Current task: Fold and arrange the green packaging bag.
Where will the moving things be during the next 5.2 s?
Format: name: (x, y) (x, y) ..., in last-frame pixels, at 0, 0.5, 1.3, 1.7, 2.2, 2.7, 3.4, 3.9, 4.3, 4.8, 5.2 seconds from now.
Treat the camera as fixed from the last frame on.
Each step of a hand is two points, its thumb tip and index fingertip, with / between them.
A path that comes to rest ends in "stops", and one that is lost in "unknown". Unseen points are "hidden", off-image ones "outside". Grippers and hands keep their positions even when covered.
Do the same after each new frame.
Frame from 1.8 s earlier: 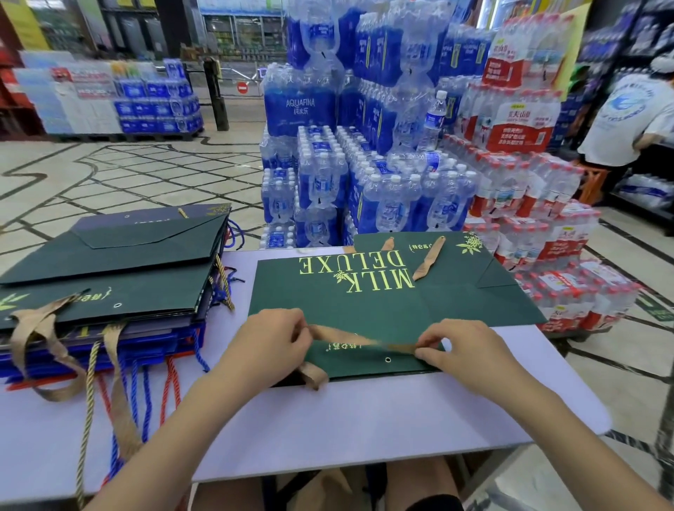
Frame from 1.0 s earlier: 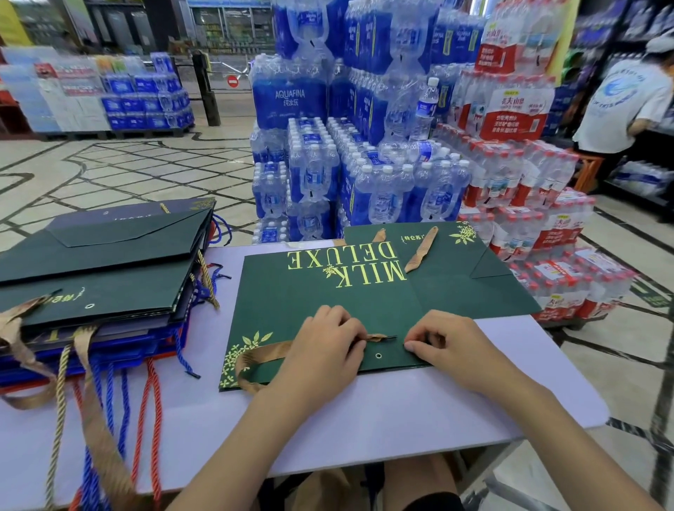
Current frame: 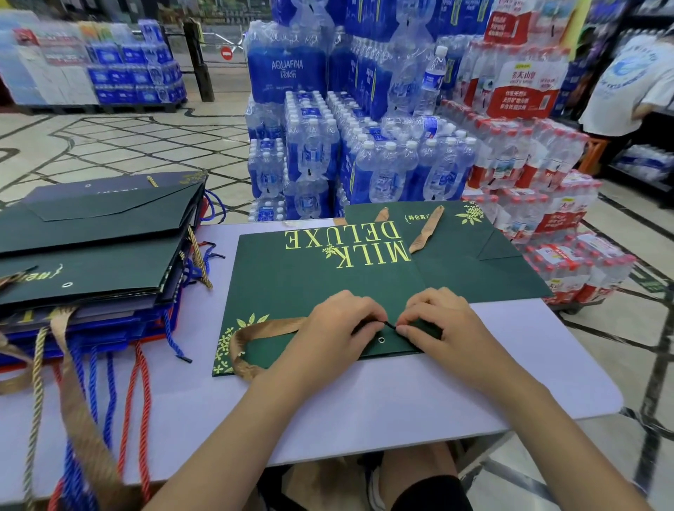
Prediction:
left hand: (380, 322)/(384, 320) (370, 320)/(375, 324) (368, 318)/(379, 305) (364, 315)/(376, 306) (363, 315)/(373, 313) (359, 317)/(371, 317) (368, 317)/(372, 308) (355, 296)/(352, 308) (344, 251)/(340, 248) (374, 311)/(366, 282) (369, 357)/(351, 279)
right hand: (399, 329)/(398, 330) (394, 350)/(389, 327) (404, 304)/(420, 310) (388, 317)/(390, 340) (385, 319)/(385, 347) (388, 323)/(388, 355) (394, 316)/(401, 318) (398, 328)/(399, 331) (379, 344)/(403, 345) (376, 324)/(406, 335) (403, 287)/(430, 295)

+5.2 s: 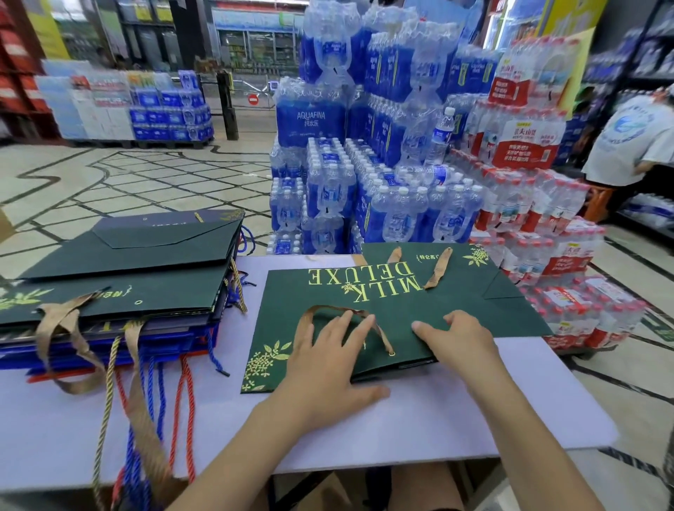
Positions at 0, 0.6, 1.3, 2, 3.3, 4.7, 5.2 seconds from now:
green paper gift bag with tan ribbon handles: (341, 321) (305, 228) (353, 325) (353, 330) stops
left hand: (385, 381)/(370, 310) (294, 213)/(298, 208) (281, 360)/(257, 346) (384, 341)/(388, 314) (327, 361)/(323, 359) (395, 365)/(393, 367) (402, 354)/(401, 358)
right hand: (415, 320)/(439, 328) (328, 325)/(321, 346) (430, 353)/(441, 346) (434, 335)/(432, 337) (398, 377)/(401, 381) (417, 387)/(412, 366) (422, 374)/(420, 369)

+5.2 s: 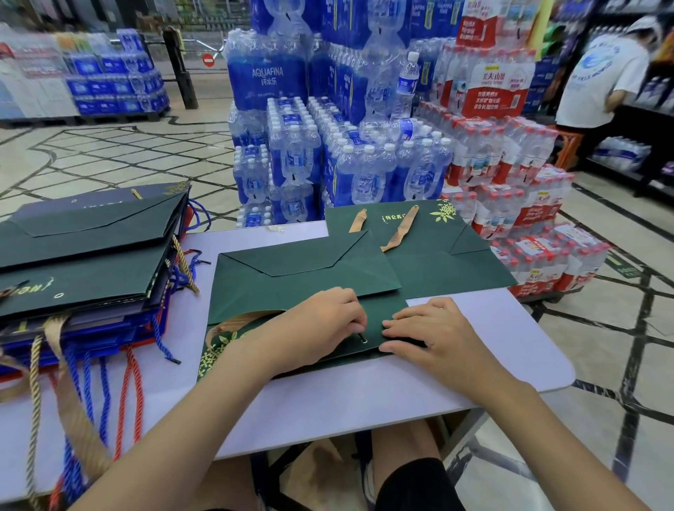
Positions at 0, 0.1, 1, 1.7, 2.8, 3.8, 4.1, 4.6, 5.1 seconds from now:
green paper gift bag with tan ribbon handles: (311, 301) (311, 302) (312, 300) (308, 303) (308, 303) (305, 300) (308, 303) (305, 302) (306, 288)
left hand: (363, 320)/(363, 324) (362, 322)/(364, 325) (353, 318)/(367, 315) (343, 322)/(363, 314) (336, 313)/(362, 299) (344, 300)/(338, 303) (320, 276)/(322, 268) (277, 326)/(245, 310) (246, 311)/(220, 293)
right hand: (383, 338)/(383, 333) (384, 336)/(385, 334) (378, 324)/(381, 341) (375, 338)/(385, 349) (387, 330)/(391, 341) (379, 338)/(382, 335) (346, 329)/(386, 337) (362, 303)/(395, 304) (360, 277)/(383, 282)

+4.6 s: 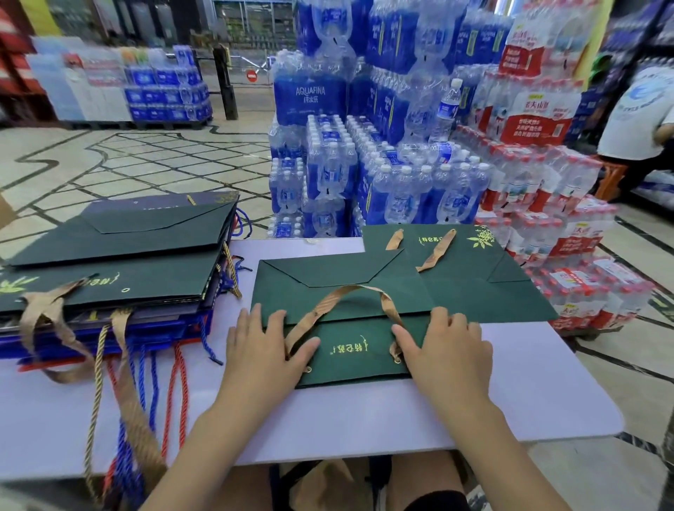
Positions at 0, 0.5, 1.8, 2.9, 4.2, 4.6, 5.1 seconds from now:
green paper gift bag with tan ribbon handles: (343, 317) (347, 303) (455, 265) (465, 268) stops
green paper gift bag with tan ribbon handles: (121, 253) (121, 253) (121, 253) (121, 253) (130, 257) (216, 180) (372, 277)
left hand: (315, 339)/(283, 319) (287, 320)/(263, 300) (411, 271)/(394, 263) (361, 236)/(347, 233) outside (79, 201)/(47, 187) (303, 287)/(306, 284)
right hand: (400, 324)/(432, 328) (401, 298)/(423, 304) (506, 269)/(519, 279) (474, 222)/(475, 220) (195, 246)/(216, 242) (285, 177)/(300, 168) (446, 290)/(453, 291)

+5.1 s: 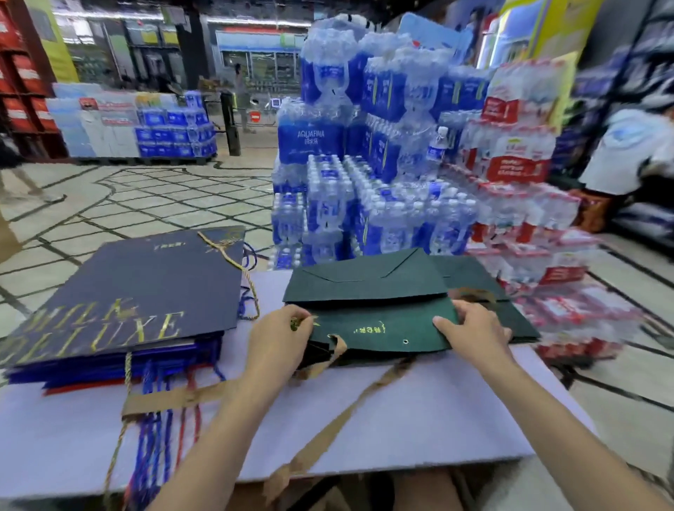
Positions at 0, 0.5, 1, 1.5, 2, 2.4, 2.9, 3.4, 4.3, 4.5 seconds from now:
green paper gift bag with tan ribbon handles: (369, 306) (363, 315) (362, 316) (363, 315) (351, 318) stops
left hand: (306, 315)/(308, 312) (316, 378)/(344, 363) (344, 317)/(327, 331) (332, 320)/(321, 332) (317, 332)/(320, 313) (390, 379)/(408, 379) (367, 345)/(369, 341) (372, 340)/(377, 327) (380, 349)/(385, 355) (376, 351)/(389, 356)
right hand: (435, 316)/(442, 318) (429, 331)/(445, 322) (348, 353)/(377, 382) (317, 368)/(339, 345) (391, 321)/(394, 322) (420, 330)/(413, 331) (419, 361)/(414, 356) (411, 368)/(412, 354) stops

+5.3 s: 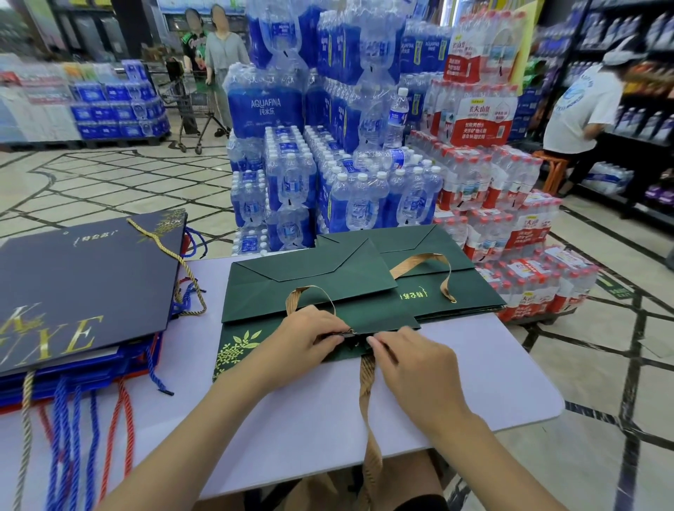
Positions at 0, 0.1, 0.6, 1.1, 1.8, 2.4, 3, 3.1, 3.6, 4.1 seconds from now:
green paper gift bag with tan ribbon handles: (312, 302) (311, 304) (310, 306) (306, 309) (303, 308) (308, 313) (275, 286) (263, 272) (238, 205) (317, 293)
left hand: (343, 335)/(353, 332) (342, 334)/(353, 329) (339, 330)/(351, 329) (334, 333)/(347, 323) (338, 318)/(333, 315) (316, 268)/(305, 267) (327, 299)/(320, 262) (309, 258)/(309, 228) (150, 150)/(185, 164) (245, 338)/(246, 328)
right hand: (376, 335)/(383, 346) (368, 341)/(374, 359) (353, 335)/(363, 355) (367, 327)/(378, 343) (360, 353)/(376, 353) (366, 342)/(377, 346) (371, 246)/(357, 267) (360, 234)/(333, 256) (295, 289)/(297, 313) (394, 317)/(410, 326)

